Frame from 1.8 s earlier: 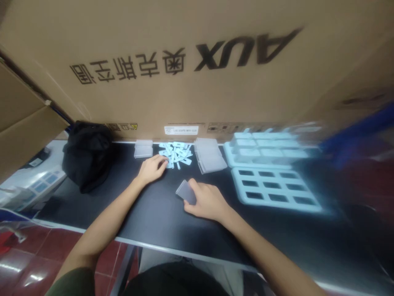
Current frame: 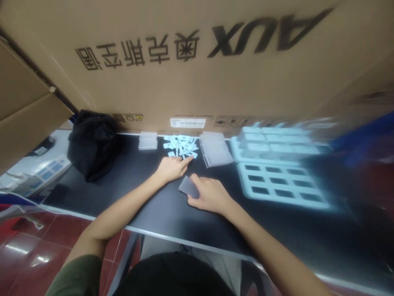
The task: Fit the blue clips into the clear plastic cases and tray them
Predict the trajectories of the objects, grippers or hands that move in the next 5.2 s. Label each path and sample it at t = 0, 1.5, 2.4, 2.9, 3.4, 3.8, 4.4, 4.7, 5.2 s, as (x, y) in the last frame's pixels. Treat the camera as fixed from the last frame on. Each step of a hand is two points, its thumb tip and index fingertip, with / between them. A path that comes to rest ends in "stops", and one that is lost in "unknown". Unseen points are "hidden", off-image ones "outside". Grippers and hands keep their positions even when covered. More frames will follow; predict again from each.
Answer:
clear plastic case: (189, 187) (165, 182) (148, 158) (148, 153) stops
clear plastic case: (298, 156) (298, 156) hidden hidden hidden (209, 174) (201, 188) (199, 189) (197, 189)
blue clip with stem: (302, 149) (302, 149) hidden hidden hidden (202, 167) (194, 183) (193, 185) (175, 152)
left hand: (186, 165)/(190, 158) (159, 188)/(158, 183) (147, 165)/(143, 158) (147, 159)/(144, 153) (148, 160)/(146, 149) (183, 175)/(186, 155) (181, 152)/(182, 145) (201, 193)/(202, 182) (178, 153)/(178, 149)
right hand: (191, 195)/(194, 186) (166, 191)/(164, 166) unknown

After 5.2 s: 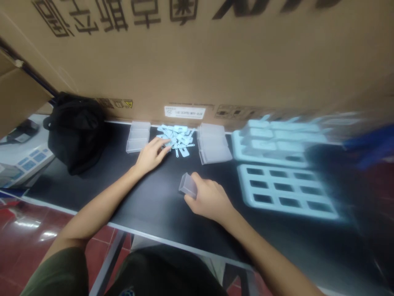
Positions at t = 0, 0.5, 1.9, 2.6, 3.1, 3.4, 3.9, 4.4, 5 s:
clear plastic case: (189, 186) (189, 186) (139, 125) stops
left hand: (170, 147)/(171, 141) (187, 198)/(191, 180) (133, 127)/(134, 122) (133, 132)/(133, 123) (134, 132)/(134, 122) (135, 140)/(133, 121) (137, 144)/(137, 135) (136, 142)/(137, 136) (181, 138)/(183, 137)
right hand: (190, 194)/(192, 186) (184, 192)/(190, 182) (185, 185)/(187, 184) (241, 158)/(239, 162) (304, 147)/(310, 141) unknown

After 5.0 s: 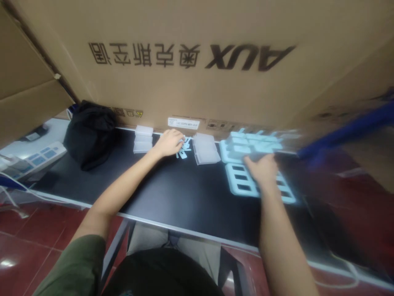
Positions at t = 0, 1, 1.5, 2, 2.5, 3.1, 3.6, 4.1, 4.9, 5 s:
clear plastic case: (259, 156) (209, 124) (206, 131) (208, 128) (185, 136) (181, 134) (196, 141) (189, 167) (175, 172) (166, 152)
blue clip with stem: (262, 148) (209, 115) (205, 123) (202, 121) (178, 139) hidden hidden hidden hidden hidden
left hand: (182, 142)/(183, 142) (189, 147)/(193, 143) (190, 147)/(194, 144) (188, 144)/(190, 143) (174, 162)/(176, 161) (172, 158)/(174, 158) (165, 144)/(165, 141) (168, 142)/(167, 139) (169, 175)/(170, 167) (160, 160)/(161, 152)
right hand: (244, 156)/(264, 154) (204, 129)/(207, 131) (201, 135)/(204, 135) (203, 133)/(208, 128) (180, 141)/(188, 131) (177, 138)/(187, 129) (191, 144)/(203, 138) (181, 171)/(190, 163) (175, 179)/(177, 165) (179, 176)/(181, 162)

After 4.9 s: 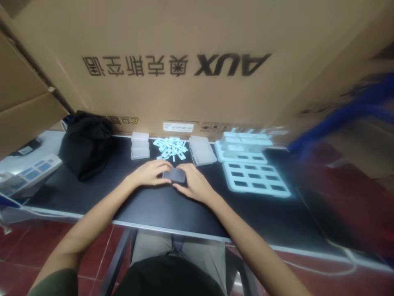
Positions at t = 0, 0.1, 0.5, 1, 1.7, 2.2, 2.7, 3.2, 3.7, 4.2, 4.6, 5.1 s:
clear plastic case: (175, 176) (164, 156) (142, 145) (139, 144) stops
clear plastic case: (234, 153) (234, 153) (234, 153) (234, 153) (233, 154) (235, 152) (209, 142) (181, 140) (161, 149) (138, 149) stops
blue clip with stem: (235, 147) (235, 147) (235, 147) (235, 147) (234, 148) (237, 145) (206, 136) (176, 141) hidden hidden hidden hidden
left hand: (168, 180)/(169, 171) (159, 165)/(159, 157) (140, 151)/(140, 146) (136, 148)/(136, 143) (137, 151)/(136, 143) (137, 150)/(136, 143) (132, 145)/(133, 142) (129, 142)/(131, 142) (128, 145)/(127, 145) (128, 144)/(125, 141) (142, 160)/(138, 149) (142, 159)/(136, 151)
right hand: (175, 183)/(176, 168) (178, 179)/(179, 165) (183, 176)/(182, 168) (189, 172)/(186, 166) (222, 152)/(239, 149) (225, 151)/(239, 151) (203, 145)/(210, 137) (176, 141)/(187, 135) (160, 155)/(160, 144) (136, 159)/(136, 151) (184, 131)/(185, 127) unknown

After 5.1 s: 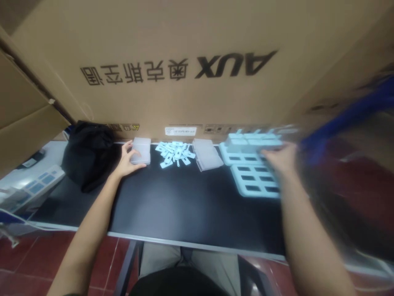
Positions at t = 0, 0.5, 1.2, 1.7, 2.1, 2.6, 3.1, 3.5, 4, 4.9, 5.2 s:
clear plastic case: hidden hidden (287, 147) (204, 170) (200, 173) (192, 155) (207, 139) (201, 142) stops
blue clip with stem: hidden hidden (291, 137) (200, 166) (197, 170) hidden hidden hidden hidden hidden hidden
left hand: (145, 166)/(139, 158) (145, 166)/(139, 157) (140, 158)/(136, 150) (196, 163)/(188, 165) (172, 127)/(170, 135) (181, 174)/(177, 177) (184, 179)/(180, 181) (188, 167)/(191, 160) (192, 164)/(188, 159) (193, 158)/(191, 154) (193, 158)/(191, 153)

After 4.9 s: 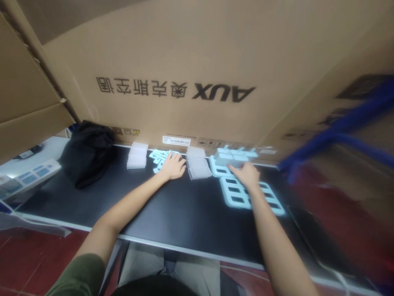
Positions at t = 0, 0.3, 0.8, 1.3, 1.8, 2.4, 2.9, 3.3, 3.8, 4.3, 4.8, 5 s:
clear plastic case: (241, 164) (240, 163) (228, 166) (210, 171) (204, 167) (206, 150) (200, 158) (198, 160) (198, 160) (198, 160) hidden hidden
clear plastic case: (225, 161) (225, 161) (225, 161) (225, 161) (225, 161) hidden hidden hidden (224, 160) (224, 158) (186, 150) (180, 146)
blue clip with stem: (241, 158) (241, 156) (227, 159) (207, 166) (202, 162) hidden hidden hidden hidden hidden hidden hidden
blue clip with stem: (226, 155) (226, 155) (226, 155) (226, 155) (226, 155) hidden hidden hidden (225, 154) (226, 154) (181, 148) (173, 150)
left hand: (186, 166)/(185, 163) (186, 166)/(185, 162) (191, 165)/(191, 157) (171, 156)/(173, 154) (178, 176)/(177, 177) (180, 183)/(181, 183) stops
right hand: (229, 165)/(239, 168) (229, 164)/(241, 164) (221, 170)/(225, 165) (206, 176)/(210, 172) (195, 168)/(203, 163) (198, 153)/(206, 146) (197, 164)/(199, 157) (214, 156)/(215, 149) (213, 161)/(224, 164) (217, 156)/(227, 158) (181, 153)/(188, 143) (175, 150)/(182, 140)

